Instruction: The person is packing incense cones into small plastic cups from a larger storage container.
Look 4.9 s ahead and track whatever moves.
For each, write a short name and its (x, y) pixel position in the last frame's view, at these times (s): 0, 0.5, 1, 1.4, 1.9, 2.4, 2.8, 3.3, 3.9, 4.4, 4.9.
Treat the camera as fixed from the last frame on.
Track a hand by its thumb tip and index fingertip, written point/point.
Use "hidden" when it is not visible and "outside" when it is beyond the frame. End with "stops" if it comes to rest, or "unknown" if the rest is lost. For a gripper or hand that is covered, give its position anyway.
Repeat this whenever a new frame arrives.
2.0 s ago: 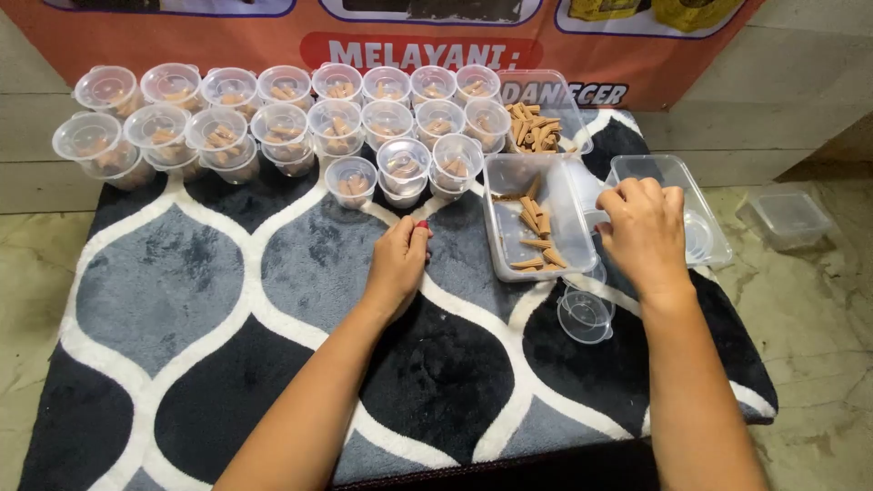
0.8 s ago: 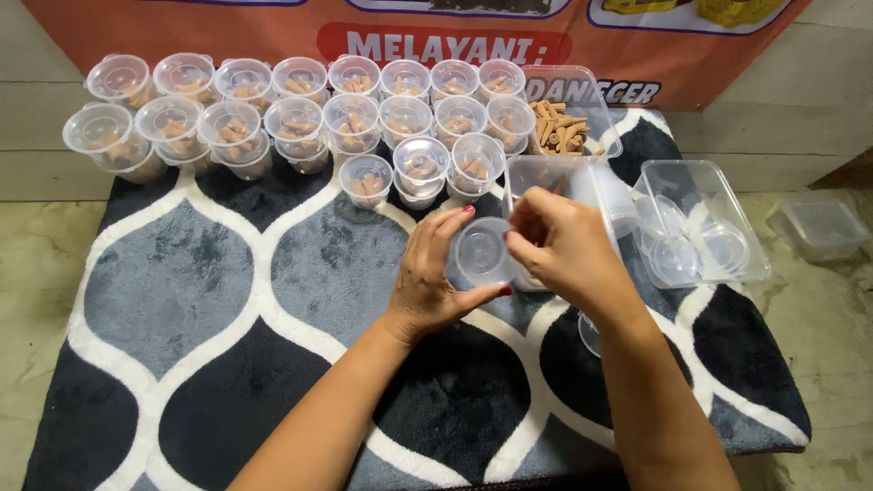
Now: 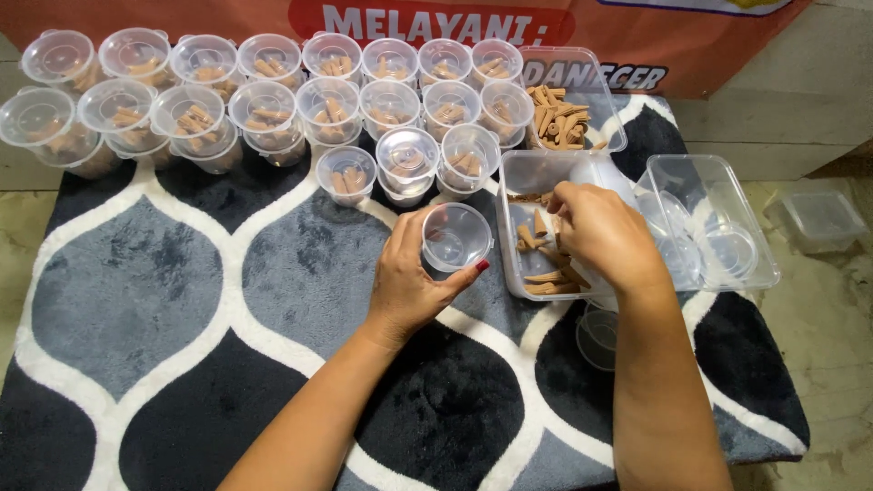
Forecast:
clear plastic cup: (454, 239) (453, 236) (463, 243) (474, 255) (472, 252) (470, 249) (477, 256) (469, 258) (476, 254) stops
brown incense cone: hidden hidden (539, 190) (464, 251) (470, 267) (466, 264) (473, 270) stops
brown incense cone: hidden hidden hidden hidden (532, 245) (529, 242) (508, 225) (465, 258) stops
left hand: (486, 265)/(443, 208) (483, 263)/(441, 207) (488, 270)/(450, 213) (504, 287)/(475, 223) (499, 283)/(465, 218) (496, 277)/(461, 217) (500, 284)/(474, 223) (494, 287)/(474, 227) (500, 282)/(471, 223) stops
right hand: (567, 211)/(555, 216) (530, 243)/(522, 240) (555, 209)/(550, 207) (493, 247)/(485, 258) (553, 231)/(541, 250) (552, 248)/(538, 259) (535, 233)/(513, 241) (486, 267)/(475, 280) (573, 228)/(539, 232) (553, 237)/(543, 247) (533, 234)/(514, 242)

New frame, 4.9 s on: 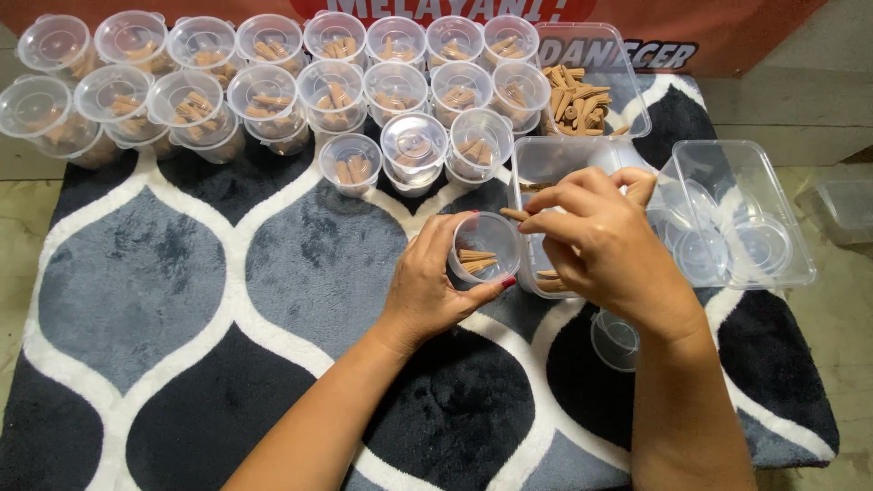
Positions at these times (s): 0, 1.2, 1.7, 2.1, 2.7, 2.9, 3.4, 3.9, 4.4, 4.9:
clear plastic cup: (484, 250) (476, 242) (478, 242) (479, 246) (477, 246) (480, 246) (481, 247) (472, 252) (476, 249) (466, 242)
brown incense cone: (514, 214) (468, 239) (468, 239) (470, 242) (470, 241) (470, 241) (470, 243) hidden hidden hidden
brown incense cone: hidden hidden hidden (520, 206) (473, 243) (478, 263) (478, 265) (476, 266) (474, 267) (467, 260)
left hand: (508, 280)/(477, 217) (506, 271)/(468, 212) (505, 272)/(467, 209) (508, 276)/(471, 213) (505, 275)/(472, 215) (507, 277)/(472, 216) (509, 278)/(473, 215) (511, 280)/(478, 217) (500, 281)/(470, 219) (491, 273)/(457, 212)
right hand: (544, 228)/(523, 236) (544, 239)/(539, 236) (530, 261)/(528, 248) (539, 214)/(526, 203) (491, 240)/(485, 238) (561, 222)/(551, 226) (566, 241)/(558, 239) (474, 244)/(471, 250) (643, 319)/(648, 310) (618, 365)/(613, 360)

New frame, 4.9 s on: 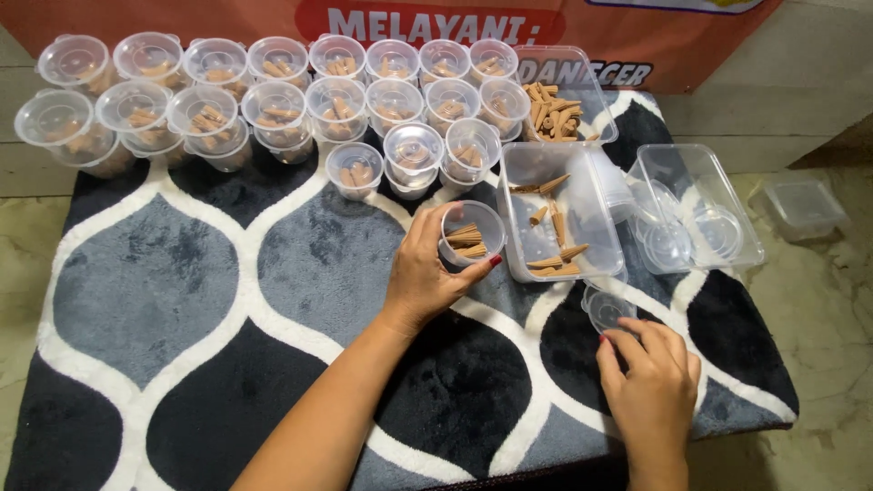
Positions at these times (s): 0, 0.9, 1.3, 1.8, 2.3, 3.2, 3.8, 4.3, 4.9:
clear plastic cup: (471, 235) (418, 207) (417, 205) (429, 208) (434, 212) (436, 212) (465, 236) (461, 231) (442, 216)
round clear plastic lid: (610, 311) (414, 198) (413, 194) (427, 199) (433, 204) (436, 206) (470, 232) (464, 227) (442, 211)
left hand: (493, 261)/(462, 208) (434, 214)/(394, 180) (430, 214)/(391, 184) (430, 222)/(404, 189) (454, 227)/(416, 185) (437, 231)/(417, 184) (483, 263)/(463, 201) (479, 260)/(457, 199) (458, 226)/(425, 193)
right hand: (608, 344)/(604, 339) (416, 231)/(415, 229) (418, 233)/(411, 227) (420, 239)/(403, 222) (438, 238)/(443, 193) (420, 239)/(444, 201) (500, 271)/(451, 220) (460, 268)/(449, 209) (417, 243)/(450, 180)

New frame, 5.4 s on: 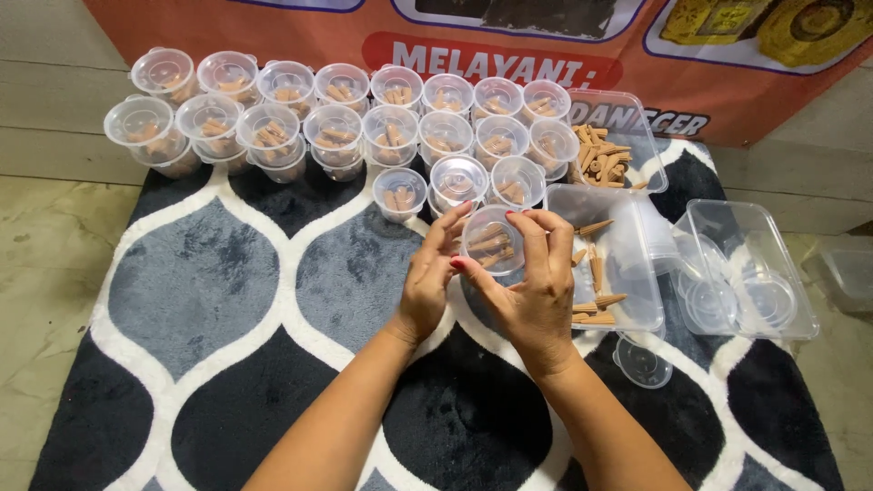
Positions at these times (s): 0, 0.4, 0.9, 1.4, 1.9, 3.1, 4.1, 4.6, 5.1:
clear plastic cup: (492, 243) (461, 243) (461, 247) (461, 249) (463, 248) (476, 248) (427, 329) (491, 247) (476, 244)
round clear plastic lid: (494, 239) (461, 239) (461, 245) (461, 247) (463, 246) (476, 245) (419, 336) (492, 244) (477, 240)
left hand: (453, 260)/(472, 200) (447, 230)/(449, 214) (455, 236)/(453, 215) (458, 234)/(454, 220) (459, 234)/(453, 213) (461, 254)/(449, 225) (469, 266)/(467, 247) (461, 261)/(437, 214) (476, 260)/(451, 217)
right hand: (459, 257)/(511, 214) (442, 276)/(480, 218) (474, 247)/(480, 217) (475, 246)/(481, 219) (474, 245)/(483, 220) (475, 242)/(491, 226) (411, 337)/(409, 306) (500, 241)/(516, 224) (487, 238)/(499, 230)

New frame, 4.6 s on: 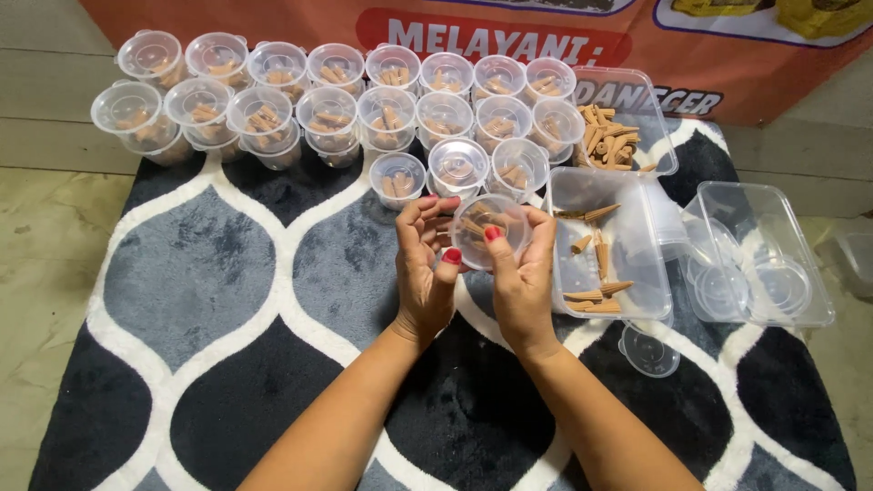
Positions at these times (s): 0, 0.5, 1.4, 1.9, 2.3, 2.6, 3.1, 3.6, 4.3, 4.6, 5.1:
left hand: (456, 250)/(432, 202) (473, 249)/(447, 204) (462, 236)/(454, 212) (468, 246)/(444, 217) (464, 244)/(454, 207) (458, 243)/(452, 215) (463, 244)/(448, 213) (466, 243)/(447, 210) (458, 241)/(450, 214) (469, 247)/(442, 211) (486, 258)/(449, 215)
right hand: (498, 228)/(514, 211) (484, 225)/(497, 217) (476, 225)/(488, 210) (493, 216)/(501, 216) (477, 223)/(487, 209) (482, 225)/(496, 213) (485, 221)/(497, 214) (481, 223)/(492, 217) (482, 225)/(497, 212) (485, 219)/(497, 211) (494, 217)/(493, 204)

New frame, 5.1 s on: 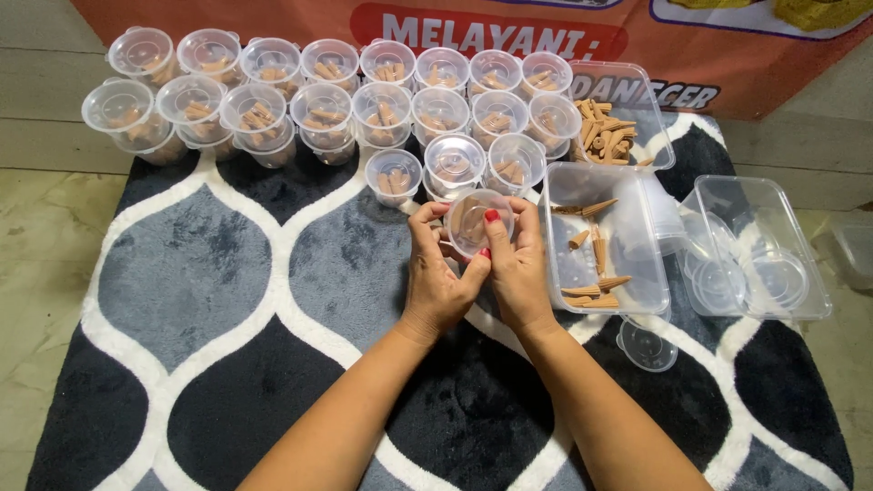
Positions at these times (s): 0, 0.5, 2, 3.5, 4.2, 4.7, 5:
left hand: (483, 254)/(446, 212) (467, 241)/(442, 200) (470, 245)/(448, 204) (461, 235)/(457, 207) (472, 244)/(443, 211) (474, 246)/(441, 209) (455, 233)/(454, 209)
right hand: (491, 212)/(490, 200) (478, 215)/(489, 206) (482, 214)/(492, 206) (477, 217)/(479, 205) (483, 216)/(489, 211) (489, 209)/(494, 205) (472, 223)/(494, 208)

